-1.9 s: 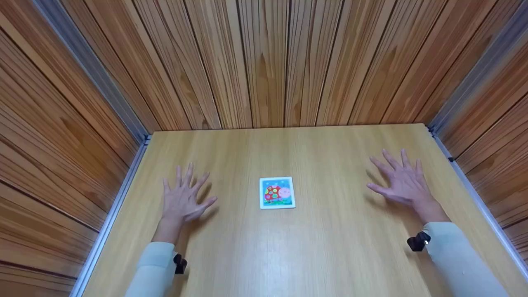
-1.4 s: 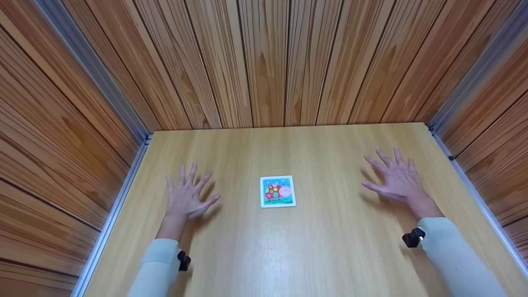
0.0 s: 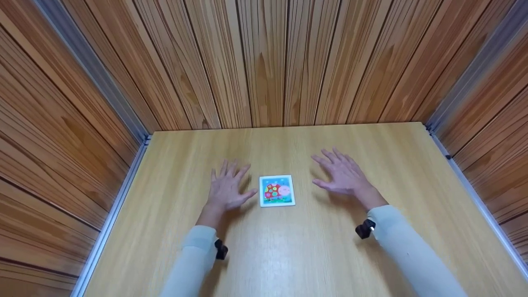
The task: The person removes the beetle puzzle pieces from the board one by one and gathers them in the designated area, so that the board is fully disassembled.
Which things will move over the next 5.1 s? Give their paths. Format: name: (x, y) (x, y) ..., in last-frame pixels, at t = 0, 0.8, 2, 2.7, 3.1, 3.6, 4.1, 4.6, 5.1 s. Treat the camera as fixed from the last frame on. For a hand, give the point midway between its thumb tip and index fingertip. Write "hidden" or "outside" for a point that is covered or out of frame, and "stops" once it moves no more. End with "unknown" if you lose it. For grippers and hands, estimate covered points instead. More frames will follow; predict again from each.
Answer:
left hand: (257, 177) (274, 184) (278, 190) (281, 194) (281, 194) (281, 194) (281, 194) (287, 193) (287, 193)
right hand: (317, 169) (298, 169) (289, 182) (291, 190) stops

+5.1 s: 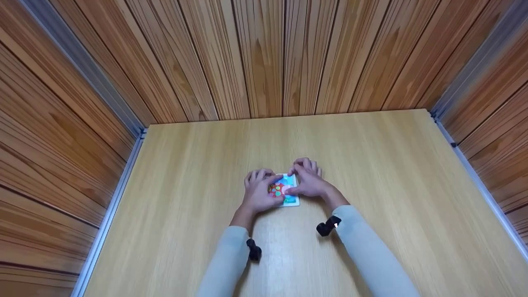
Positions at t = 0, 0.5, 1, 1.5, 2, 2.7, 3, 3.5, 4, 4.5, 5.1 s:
blue corner puzzle piece: (290, 180) (290, 180) (290, 180) (286, 178) (286, 176) (288, 173) (292, 171) (306, 165) (320, 160) (332, 158) (341, 160)
right hand: (292, 184) (290, 184) (291, 181) (290, 179) (293, 176) (294, 173) (298, 171) (311, 165) (325, 161) (337, 158) (346, 159)

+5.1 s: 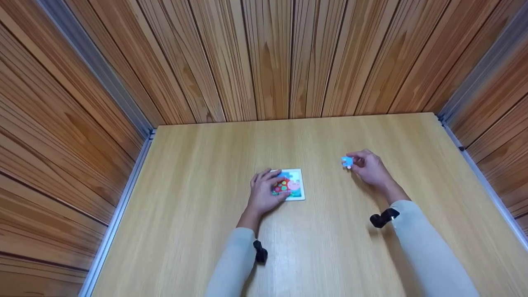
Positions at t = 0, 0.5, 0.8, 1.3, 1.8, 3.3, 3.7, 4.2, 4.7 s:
right hand: (352, 162) (353, 164) (353, 165) (353, 165) (352, 162) (305, 165) (299, 169) (295, 172) (295, 172)

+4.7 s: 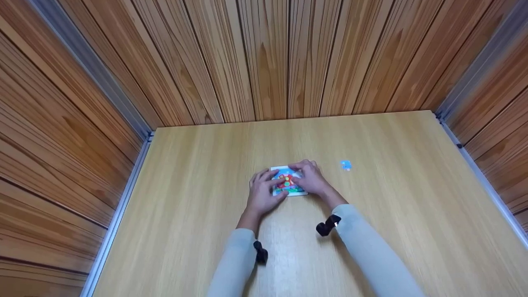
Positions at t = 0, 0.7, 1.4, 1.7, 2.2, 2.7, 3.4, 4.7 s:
blue puzzle piece with red edge: (287, 172) (287, 172) (288, 172) (290, 172) (289, 172) (290, 172) (295, 165) (320, 160)
right hand: (294, 172) (294, 173) (293, 173) (294, 173) (293, 173) (294, 172) (299, 165) (322, 161)

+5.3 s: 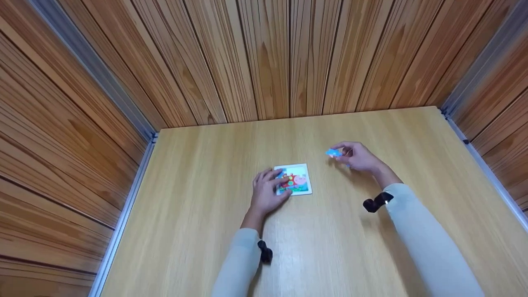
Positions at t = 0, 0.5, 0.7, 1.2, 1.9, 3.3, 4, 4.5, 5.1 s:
blue puzzle piece with red edge: (334, 153) (335, 159) (334, 162) (333, 165) (332, 164) hidden hidden (332, 165) (332, 165)
right hand: (337, 155) (338, 161) (337, 163) (337, 165) (337, 165) (326, 164) (308, 167) (298, 168) (291, 171)

